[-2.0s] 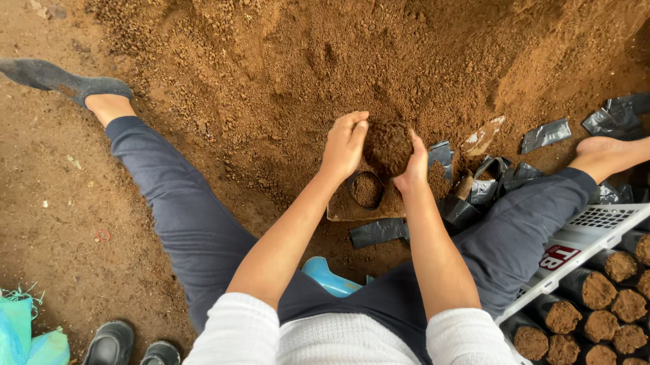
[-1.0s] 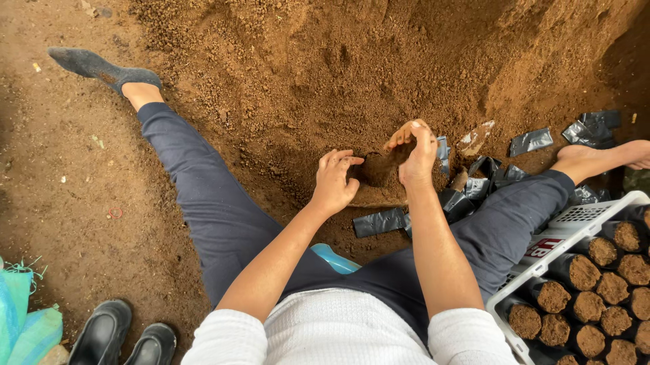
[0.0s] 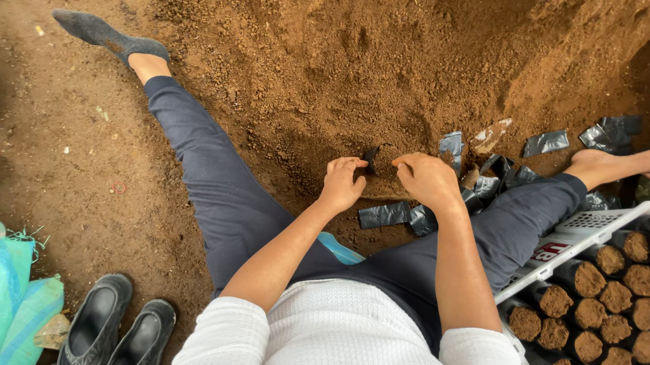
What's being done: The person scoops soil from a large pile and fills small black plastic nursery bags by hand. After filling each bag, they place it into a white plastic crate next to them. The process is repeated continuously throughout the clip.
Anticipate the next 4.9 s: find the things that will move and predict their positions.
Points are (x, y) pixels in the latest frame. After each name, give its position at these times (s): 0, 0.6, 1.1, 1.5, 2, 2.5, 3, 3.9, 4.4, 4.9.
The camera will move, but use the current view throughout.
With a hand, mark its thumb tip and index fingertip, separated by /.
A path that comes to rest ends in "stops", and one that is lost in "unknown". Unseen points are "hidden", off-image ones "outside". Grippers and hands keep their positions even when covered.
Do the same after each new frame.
black plastic nursery bag: (380, 162) (369, 163) (385, 165) (383, 167) (385, 169) (382, 168) (377, 171) (378, 170) (368, 176) (369, 180)
left hand: (363, 180)/(364, 165) (366, 177)/(364, 163) (376, 158)/(368, 160) (374, 157)/(365, 161) (372, 154)/(369, 155) (369, 163)/(366, 165) (364, 167)/(357, 174) (357, 160)/(354, 158) (355, 171)/(354, 166) (357, 169)/(354, 171)
right hand: (402, 168)/(397, 163) (380, 166)/(387, 172) (396, 160)/(403, 167) (396, 161)/(404, 171) (401, 160)/(406, 171) (400, 169)/(404, 179) (398, 160)/(405, 174) (400, 152)/(396, 145) (363, 161)/(366, 139) (357, 175)/(362, 145)

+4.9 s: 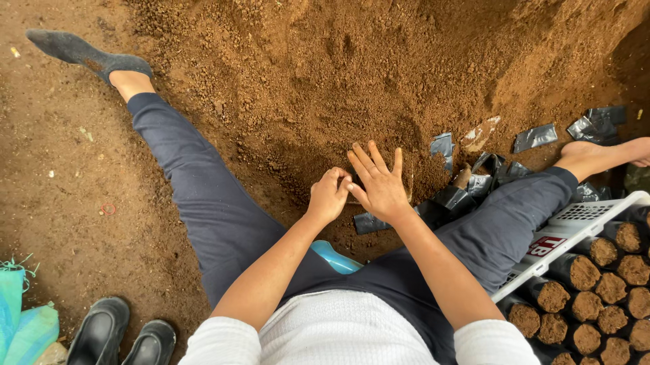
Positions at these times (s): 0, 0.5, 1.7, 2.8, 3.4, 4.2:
black plastic nursery bag: (362, 187) (372, 177) (373, 178) (377, 178) (383, 180) (595, 281)
left hand: (349, 177)/(346, 178) (358, 176)/(352, 179) (355, 172)/(351, 176) (388, 213)/(371, 151) (392, 215)/(384, 152) (550, 312)/(602, 262)
right hand: (349, 184)/(352, 152) (387, 174)/(392, 179) (393, 174)/(389, 169) (420, 174)/(372, 157) (406, 179)/(405, 146) (554, 281)/(587, 255)

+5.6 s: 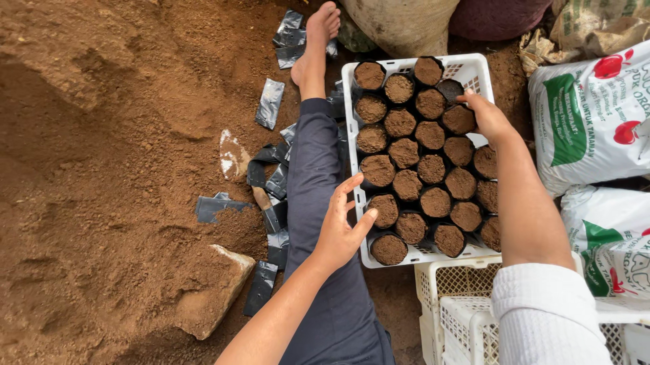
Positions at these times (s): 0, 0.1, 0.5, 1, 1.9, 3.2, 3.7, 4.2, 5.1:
black plastic nursery bag: (459, 120) (436, 109) (436, 109) (436, 109) (436, 109) (436, 109) hidden hidden hidden
black plastic nursery bag: hidden hidden hidden hidden hidden (267, 184) (230, 208) (188, 272) (208, 245)
torn black plastic scrap: (216, 207) (216, 207) (216, 207) (208, 208) (203, 211) stops
flat black plastic bag: hidden hidden hidden hidden (205, 222) (193, 279) (193, 279) hidden hidden
left hand: (375, 213)/(360, 176) (375, 212)/(361, 176) (216, 214)/(220, 199) (183, 278)/(182, 264) (199, 268)/(191, 248) (231, 278)/(233, 265) (216, 270)/(215, 255) (166, 284)/(191, 276) (208, 285)/(216, 268)
right hand: (470, 89)/(459, 95) (467, 85)/(468, 91) (272, 168)/(277, 168) (220, 206)/(223, 193) (215, 203)/(218, 202) (272, 185)/(255, 172) (223, 195)/(235, 190) (184, 250)/(182, 250) (212, 214)/(216, 219)

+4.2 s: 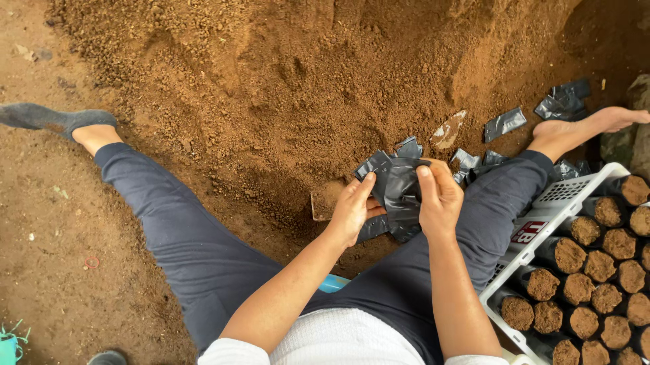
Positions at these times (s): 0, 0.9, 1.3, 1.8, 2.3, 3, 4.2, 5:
black plastic nursery bag: (396, 185) (444, 186) (404, 185) (370, 193) (364, 189) (357, 187) (355, 173) (353, 178)
left hand: (370, 174)/(383, 186) (412, 208)/(415, 202) (378, 202)/(373, 207) (368, 200)/(346, 212) (357, 195)/(341, 183) (346, 189)/(328, 198) (347, 179)/(332, 165) (345, 177)/(328, 184)
right hand: (424, 172)/(417, 169) (482, 174)/(477, 179) (439, 185)/(459, 169) (393, 195)/(395, 197) (375, 199)/(398, 184) (374, 182)/(384, 188) (357, 182)/(365, 175) (369, 177)/(380, 190)

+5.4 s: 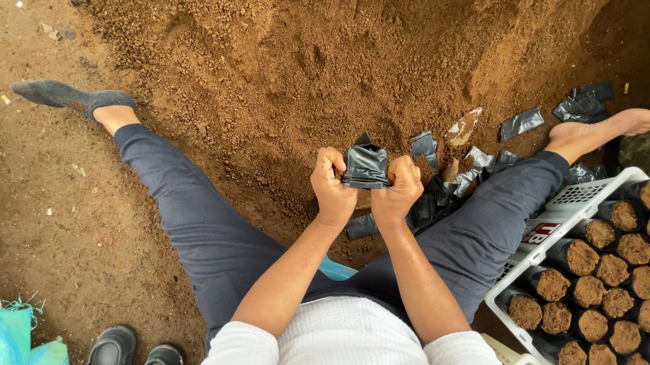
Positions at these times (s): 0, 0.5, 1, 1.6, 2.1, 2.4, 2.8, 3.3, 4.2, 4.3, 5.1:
black plastic nursery bag: (366, 165) (364, 166) (364, 170) (345, 189) (347, 179) (342, 166) (326, 158) (314, 140) (331, 137) (335, 134) (344, 158)
torn black plastic scrap: (425, 146) (425, 146) (425, 146) (425, 146) (450, 157) (459, 154) stops
left hand: (359, 165)/(340, 170) (353, 168)/(340, 175) (352, 172)/(341, 177) (337, 186)/(337, 179) (330, 177)/(329, 170) (325, 166)/(334, 156) (311, 163)/(319, 147) (302, 140)/(309, 129) (318, 148)/(326, 121) (323, 146)/(331, 122) (332, 159)/(343, 141)
right hand: (379, 165)/(391, 179) (375, 168)/(388, 168) (379, 171)/(389, 179) (364, 175)/(365, 173) (453, 163)/(466, 159) (425, 144)/(417, 149) (408, 104)/(405, 122) (388, 93)/(377, 105) (372, 97)/(365, 107) (373, 95)/(366, 102) (350, 169)/(350, 166)

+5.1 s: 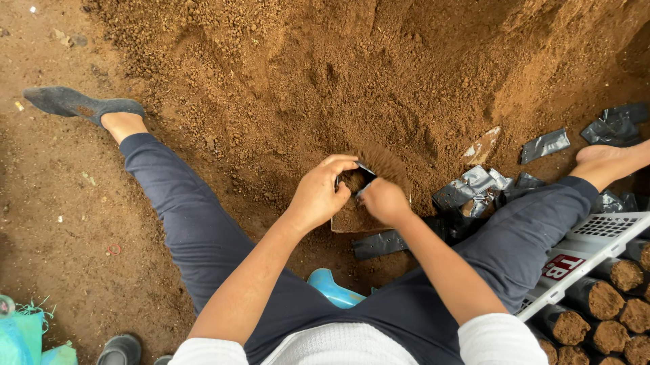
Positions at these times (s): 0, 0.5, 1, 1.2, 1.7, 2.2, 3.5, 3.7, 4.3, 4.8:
black plastic nursery bag: (354, 180) (356, 191) (355, 187) (353, 187) (351, 187) (345, 192) (358, 214) (358, 214) (365, 212) (375, 206)
left hand: (341, 187)/(354, 168) (341, 199)/(355, 181) (345, 189)/(359, 172) (345, 190)/(354, 172) (332, 178)/(347, 165) (319, 174)/(331, 167) (306, 191)/(348, 187) (308, 185)/(354, 189) (315, 177)/(366, 184) (325, 183)/(359, 181)
right hand: (360, 189)/(360, 185) (363, 161)/(373, 142) (390, 138)/(384, 150) (377, 145)/(377, 160) (357, 194)/(361, 183) (350, 187)/(353, 187) (363, 210)/(359, 200) (361, 211)/(361, 206) (371, 222)/(362, 213) (372, 205)/(373, 202)

